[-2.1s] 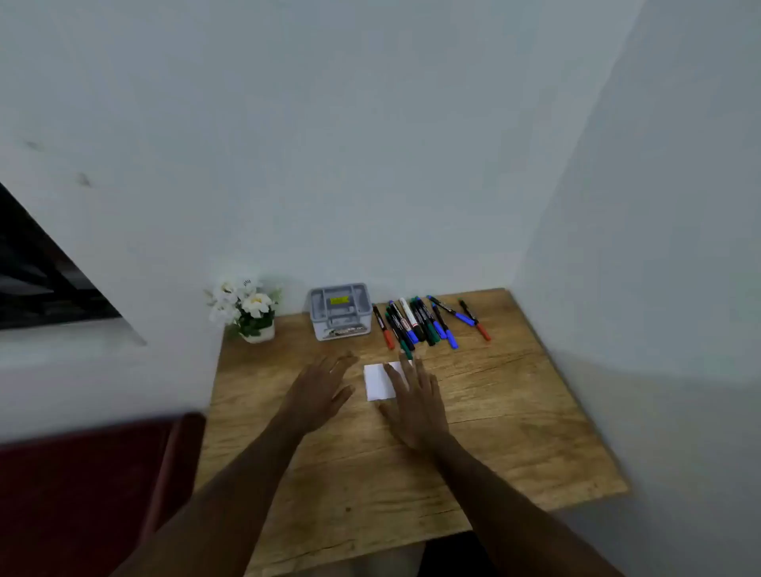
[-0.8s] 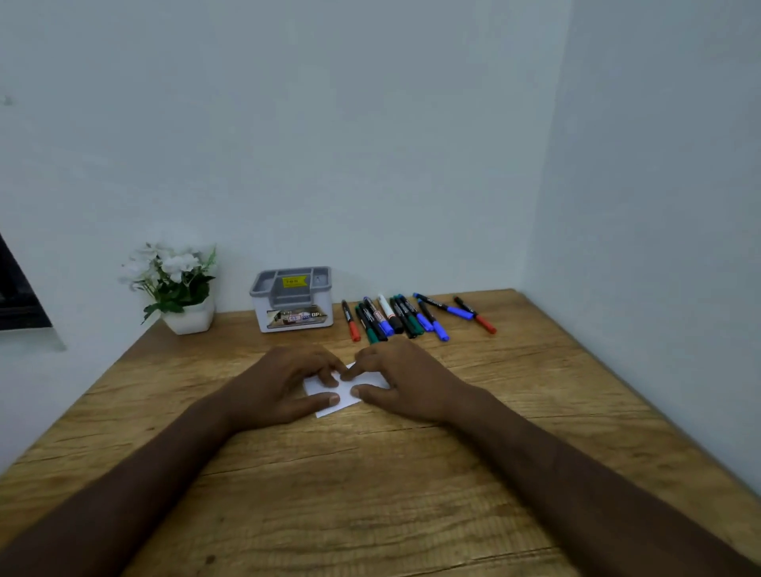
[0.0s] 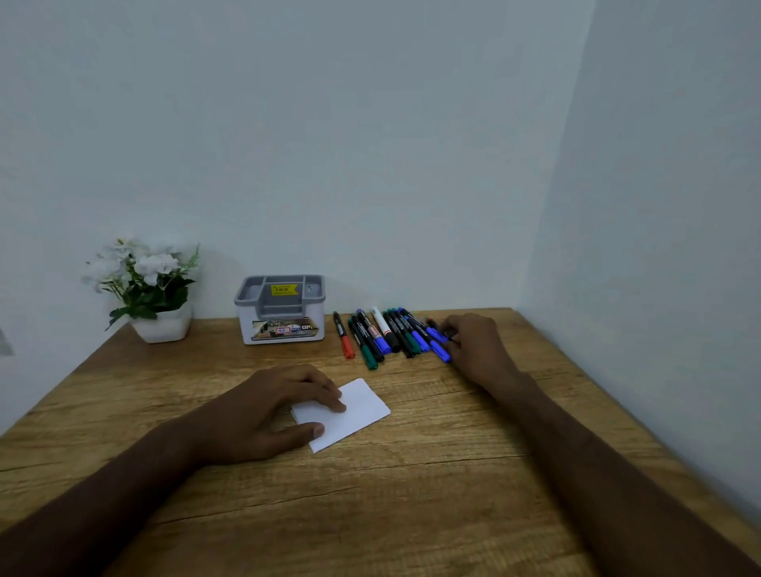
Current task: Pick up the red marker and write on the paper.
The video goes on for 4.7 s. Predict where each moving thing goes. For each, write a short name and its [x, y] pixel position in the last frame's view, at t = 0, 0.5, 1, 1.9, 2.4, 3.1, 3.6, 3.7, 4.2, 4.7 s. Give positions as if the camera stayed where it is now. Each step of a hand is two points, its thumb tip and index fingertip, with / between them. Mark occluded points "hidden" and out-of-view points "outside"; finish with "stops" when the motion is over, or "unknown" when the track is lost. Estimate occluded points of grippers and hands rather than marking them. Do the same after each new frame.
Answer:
folded white paper: [341, 413] [341, 413] [341, 413] [343, 424] stops
red marker: [440, 327] [411, 322] [362, 360] [395, 358] [377, 375] [368, 388] [366, 390] [362, 394] [363, 394] [368, 387]
left hand: [324, 424]/[346, 403] [334, 416]/[350, 370] [331, 388]/[325, 397] [336, 437]/[326, 403] [303, 430]/[295, 400] [307, 436]/[290, 408] [308, 437]/[288, 408] [307, 436]/[293, 407] [310, 440]/[303, 401] [310, 439]/[303, 401]
right hand: [451, 342]/[441, 331] [404, 326]/[398, 325] [349, 362]/[334, 364] [401, 329]/[365, 363] [323, 405]/[332, 402] [331, 411]/[327, 415] [329, 419]/[326, 423] [325, 423]/[322, 426] [325, 421]/[322, 427] [333, 416]/[330, 419]

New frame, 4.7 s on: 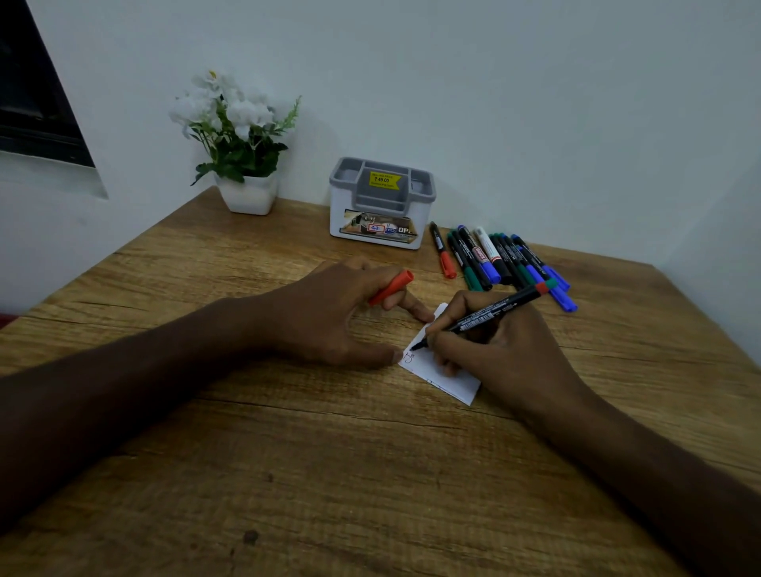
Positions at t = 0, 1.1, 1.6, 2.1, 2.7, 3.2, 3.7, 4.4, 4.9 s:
red marker: [483, 315] [486, 307] [489, 303] [492, 301] [495, 297] [549, 268] [530, 269] [498, 270] [475, 289]
left hand: [405, 357]/[404, 312] [406, 357]/[417, 309] [404, 357]/[410, 302] [403, 358]/[409, 300] [406, 358]/[408, 317] [404, 361]/[416, 305] [410, 361]/[404, 323] [416, 347]/[400, 322] [413, 308]/[412, 311]
right hand: [436, 338]/[434, 340] [436, 329]/[436, 337] [441, 324]/[441, 331] [440, 322]/[443, 329] [443, 315]/[446, 320] [485, 273]/[488, 268] [494, 274]/[487, 270] [473, 277]/[470, 270] [441, 295]/[436, 300]

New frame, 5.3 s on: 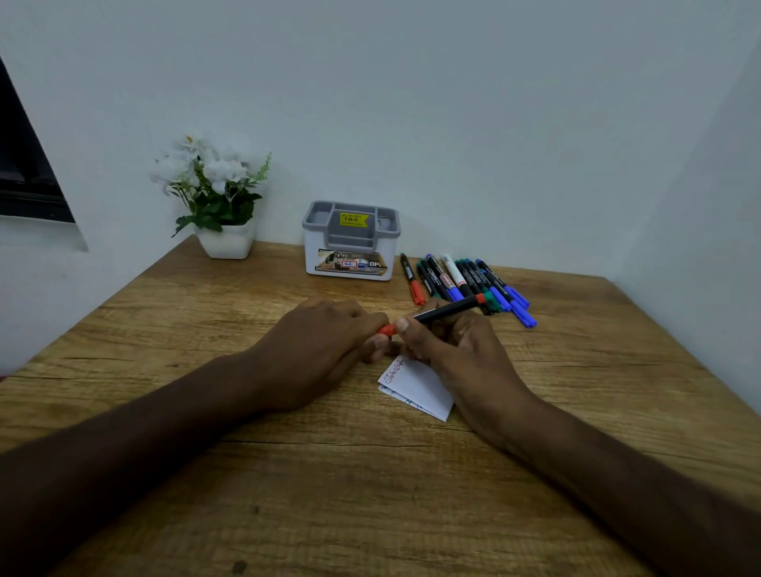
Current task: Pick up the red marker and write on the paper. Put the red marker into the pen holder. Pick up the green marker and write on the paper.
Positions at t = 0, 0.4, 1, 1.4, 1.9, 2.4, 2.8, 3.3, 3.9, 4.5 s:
red marker: [435, 314] [444, 304] [361, 151] [327, 199] [322, 211] stops
red marker: [413, 280] [413, 280] [413, 280] [413, 280] [413, 280] [413, 280] [413, 280] [411, 284] [457, 333] [462, 340]
left hand: [384, 335]/[379, 347] [404, 380]/[409, 335] [374, 364]/[405, 339] [367, 363]/[401, 337] [375, 374]/[404, 338] [404, 409]/[398, 336] [416, 419]/[405, 338] [416, 422]/[405, 388] [380, 387]/[396, 384] [410, 480]/[447, 387]
right hand: [400, 321]/[396, 332] [429, 297]/[425, 325] [357, 156]/[364, 152] [331, 210]/[339, 217] [411, 364]/[408, 361] [406, 367]/[407, 360] [430, 302]/[422, 297] [421, 303]/[420, 301] [416, 336]/[421, 342] [426, 328]/[415, 333]

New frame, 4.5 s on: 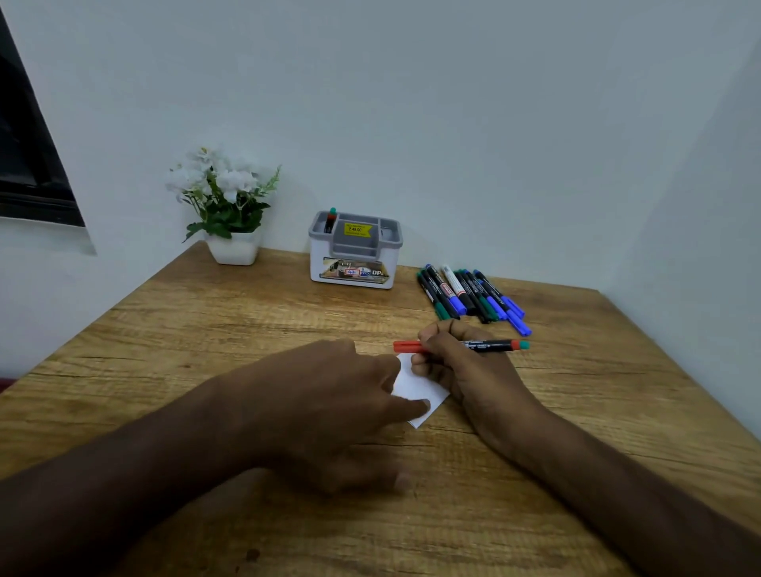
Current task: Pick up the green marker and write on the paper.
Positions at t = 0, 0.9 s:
red marker: [461, 346] [434, 327]
left hand: [413, 477]/[447, 391] [408, 396]/[407, 381]
right hand: [427, 334]/[416, 339] [412, 342]/[406, 330]

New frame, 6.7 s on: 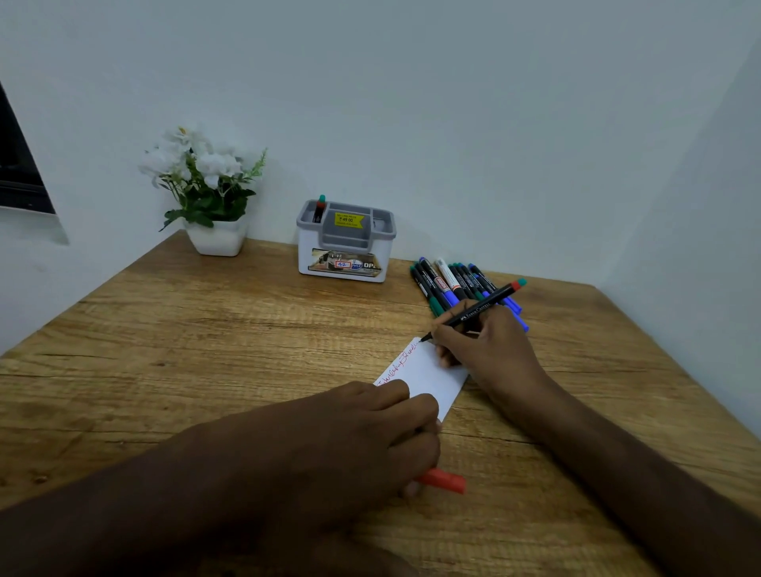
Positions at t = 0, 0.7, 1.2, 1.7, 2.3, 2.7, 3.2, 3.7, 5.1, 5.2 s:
red marker: [474, 309] [472, 324] [458, 321] [430, 341] [418, 336] [350, 238] [378, 184] hidden [384, 226] [384, 226]
green marker: [427, 292] [427, 292] [427, 292] [427, 292] [427, 292] [427, 292] [427, 292] [427, 292] [406, 323] [409, 322]
left hand: [387, 542]/[436, 454] [375, 336]/[376, 355] [359, 340]/[371, 325] [376, 346]/[390, 329] [377, 347]/[375, 340] [365, 261]/[361, 230] [386, 194]/[371, 190] [428, 208]/[436, 196] [389, 339]/[406, 341] [393, 336]/[412, 325]
right hand: [440, 329]/[438, 333] [433, 330]/[420, 335] [423, 328]/[421, 320] [397, 354]/[396, 334] [398, 336]/[402, 350] [386, 359]/[396, 339] [394, 347]/[396, 341] [393, 345]/[396, 342] [405, 318]/[394, 354] [408, 317]/[394, 352]

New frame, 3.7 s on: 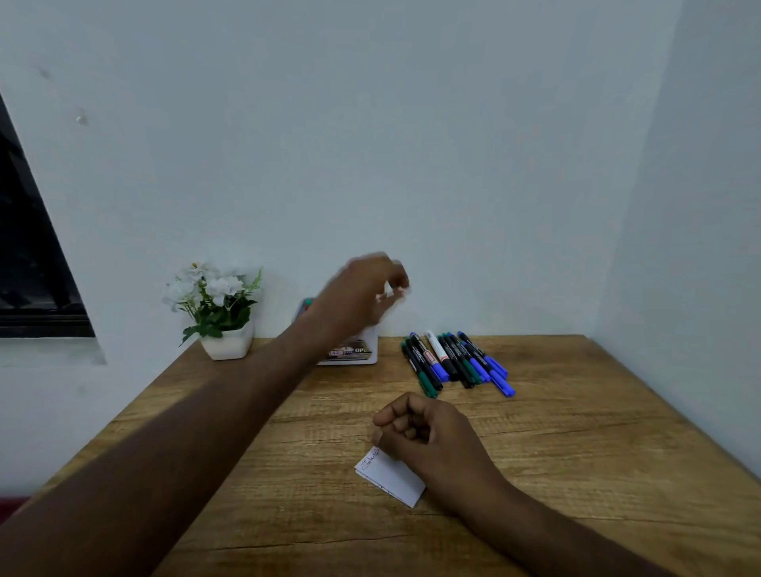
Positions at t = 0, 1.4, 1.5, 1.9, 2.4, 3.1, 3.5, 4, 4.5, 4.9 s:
green marker: [419, 370] [393, 405] [395, 403] [417, 391] [455, 372] [431, 426] [430, 425] [434, 421] stops
left hand: [399, 296]/[404, 286] [369, 426]/[385, 427] [372, 424]/[389, 410] [372, 447]/[366, 406] [367, 463]/[387, 420] [360, 467]/[384, 419] stops
right hand: [376, 431]/[378, 427] [380, 406]/[377, 440] [383, 404]/[377, 438] [419, 378]/[394, 390] [423, 390]/[403, 401] [383, 463]/[379, 466] [382, 460]/[379, 465] [387, 458]/[384, 463] [389, 453]/[386, 455] [387, 451]/[386, 456]

